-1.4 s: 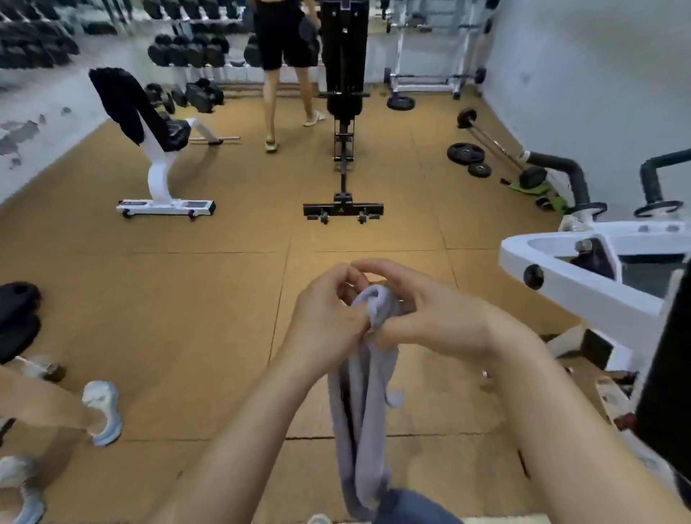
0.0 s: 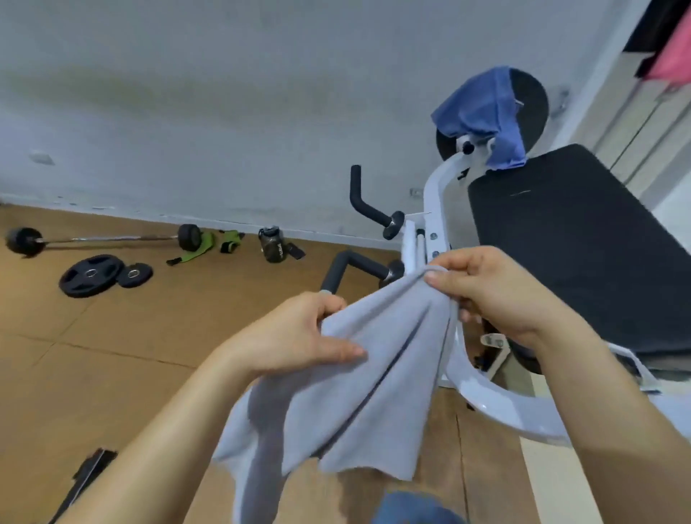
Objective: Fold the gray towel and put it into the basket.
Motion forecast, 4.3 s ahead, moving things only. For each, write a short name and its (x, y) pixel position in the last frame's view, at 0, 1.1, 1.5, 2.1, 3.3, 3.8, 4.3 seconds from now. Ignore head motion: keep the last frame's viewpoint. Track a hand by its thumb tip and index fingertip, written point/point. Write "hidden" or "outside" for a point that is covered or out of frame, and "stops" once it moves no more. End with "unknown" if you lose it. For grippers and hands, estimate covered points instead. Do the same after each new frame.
gray towel: (351, 389) (549, 219) (563, 232) (570, 234) (586, 205) (593, 223) (596, 231)
left hand: (367, 348)/(350, 338) (533, 190)/(537, 191) (550, 149)/(556, 156) (585, 165)/(610, 161) (593, 276)/(597, 282) (615, 308)/(619, 318) (577, 330)/(583, 328)
right hand: (424, 272)/(419, 287) (608, 209)/(601, 207) (635, 217)/(638, 217) (650, 226)/(666, 236) (666, 270)/(649, 273) outside outside

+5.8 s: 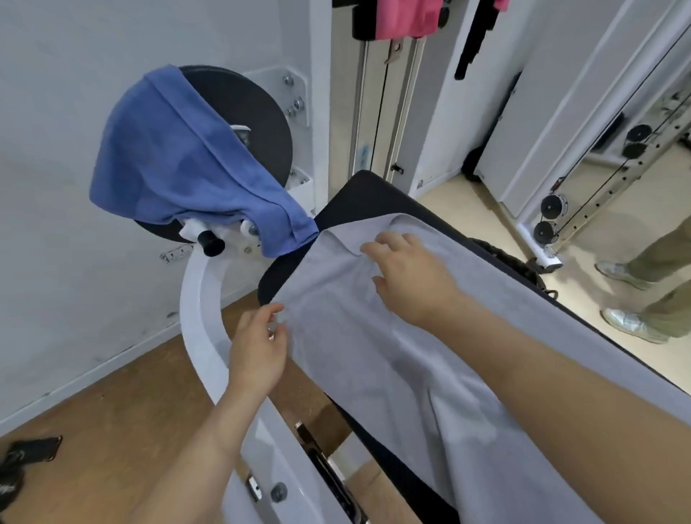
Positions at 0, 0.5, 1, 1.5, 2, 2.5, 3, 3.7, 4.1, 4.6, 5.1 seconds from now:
gray towel: (416, 362) (384, 319) (377, 300) (376, 300) (392, 307) (455, 345) (478, 380) (535, 424) (501, 408) (395, 329) (367, 294)
left hand: (280, 322)/(283, 303) (275, 284)/(269, 282) (265, 276)/(260, 272) (275, 271)/(272, 268) (355, 306)/(324, 235) (441, 444)/(432, 383) outside outside outside (286, 356)/(288, 353) (243, 283)/(245, 282)
right hand: (381, 269)/(364, 245) (381, 188)/(380, 198) (385, 172)/(384, 178) (373, 178)/(370, 168) (346, 233)/(361, 181) (522, 379)/(517, 317) outside outside (651, 351)/(640, 352) (447, 197)/(447, 213) (376, 168)/(378, 180)

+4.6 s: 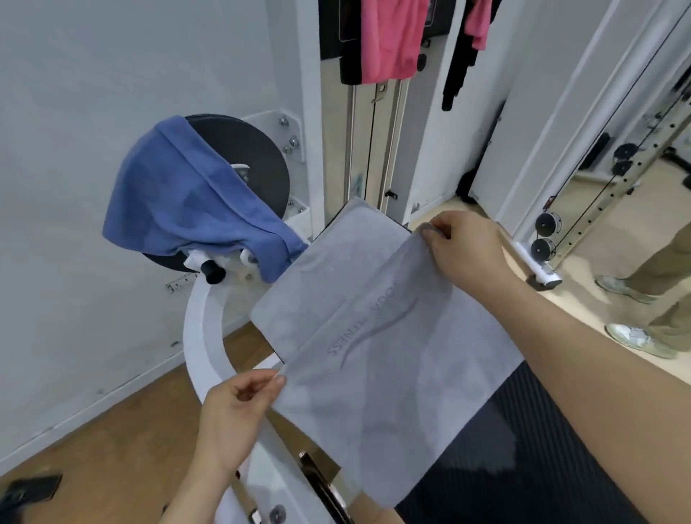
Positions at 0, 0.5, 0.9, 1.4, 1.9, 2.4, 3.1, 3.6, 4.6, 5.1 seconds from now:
gray towel: (383, 346) (359, 314) (362, 309) (361, 305) (326, 334) (416, 471) (442, 379) (443, 372) (445, 361) (442, 362)
left hand: (282, 375)/(284, 372) (242, 308)/(245, 307) (253, 310)/(251, 308) (257, 313)/(253, 309) (171, 289)/(178, 281) (311, 219)/(318, 223) (410, 242)/(411, 234) (413, 234)/(414, 224) (310, 352)/(303, 361) (308, 356)/(298, 358)
right hand: (426, 221)/(428, 236) (364, 197)/(366, 208) (359, 199)/(358, 201) (361, 190)/(354, 189) (450, 279)/(455, 291) (626, 482)/(599, 479) (605, 360)/(596, 361) (602, 355)/(605, 337) (414, 500)/(420, 475) (443, 519)/(443, 505)

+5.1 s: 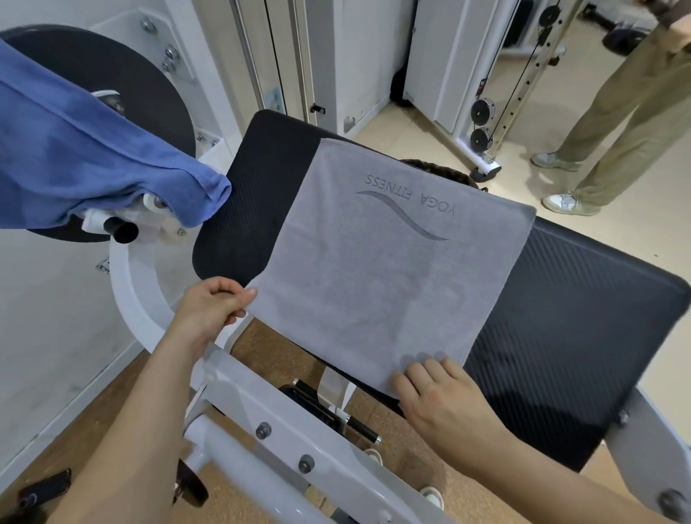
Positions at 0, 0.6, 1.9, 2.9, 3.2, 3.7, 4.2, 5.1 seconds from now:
gray towel: (389, 259) (386, 265) (399, 224) (403, 227) (404, 230) (402, 232) (299, 140) (368, 278)
left hand: (257, 290)/(247, 295) (247, 317)/(274, 293) (311, 148)/(313, 145) (328, 143)/(331, 136) (336, 157)/(342, 140) (316, 180)/(321, 174) (246, 261)/(243, 250) (348, 353)/(354, 355)
right hand: (410, 390)/(409, 380) (412, 414)/(407, 399) (511, 204)/(504, 209) (512, 210)/(505, 213) (514, 212)/(512, 210) (505, 198)/(500, 201) (395, 62)/(421, 69) (388, 167)/(400, 173)

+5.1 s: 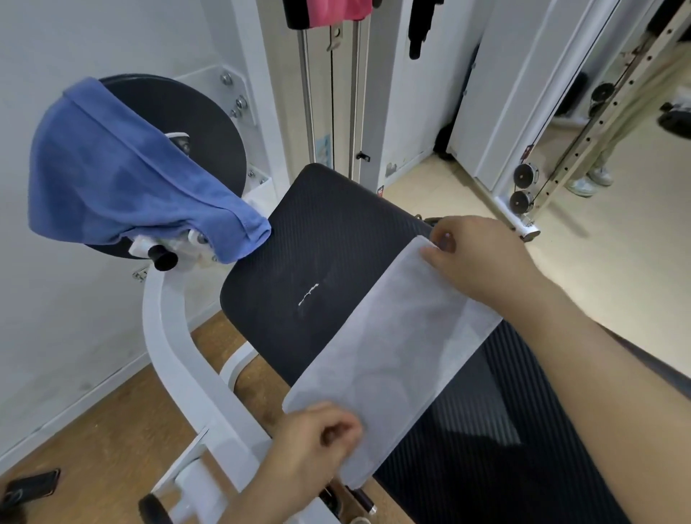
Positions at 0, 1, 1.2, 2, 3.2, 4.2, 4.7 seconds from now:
gray towel: (391, 351) (410, 333) (402, 338) (398, 343) (413, 357) (408, 351) (408, 352)
left hand: (358, 427)/(365, 434) (320, 396)/(313, 362) (298, 391)/(288, 374) (277, 378)/(282, 365) (370, 360)/(388, 350) (392, 288)/(382, 265) (430, 356)/(422, 294)
right hand: (427, 241)/(439, 247) (364, 367)/(362, 335) (357, 374)/(361, 336) (334, 461)/(319, 404) (379, 386)/(382, 344) (441, 319)/(455, 321) (441, 349)/(430, 330)

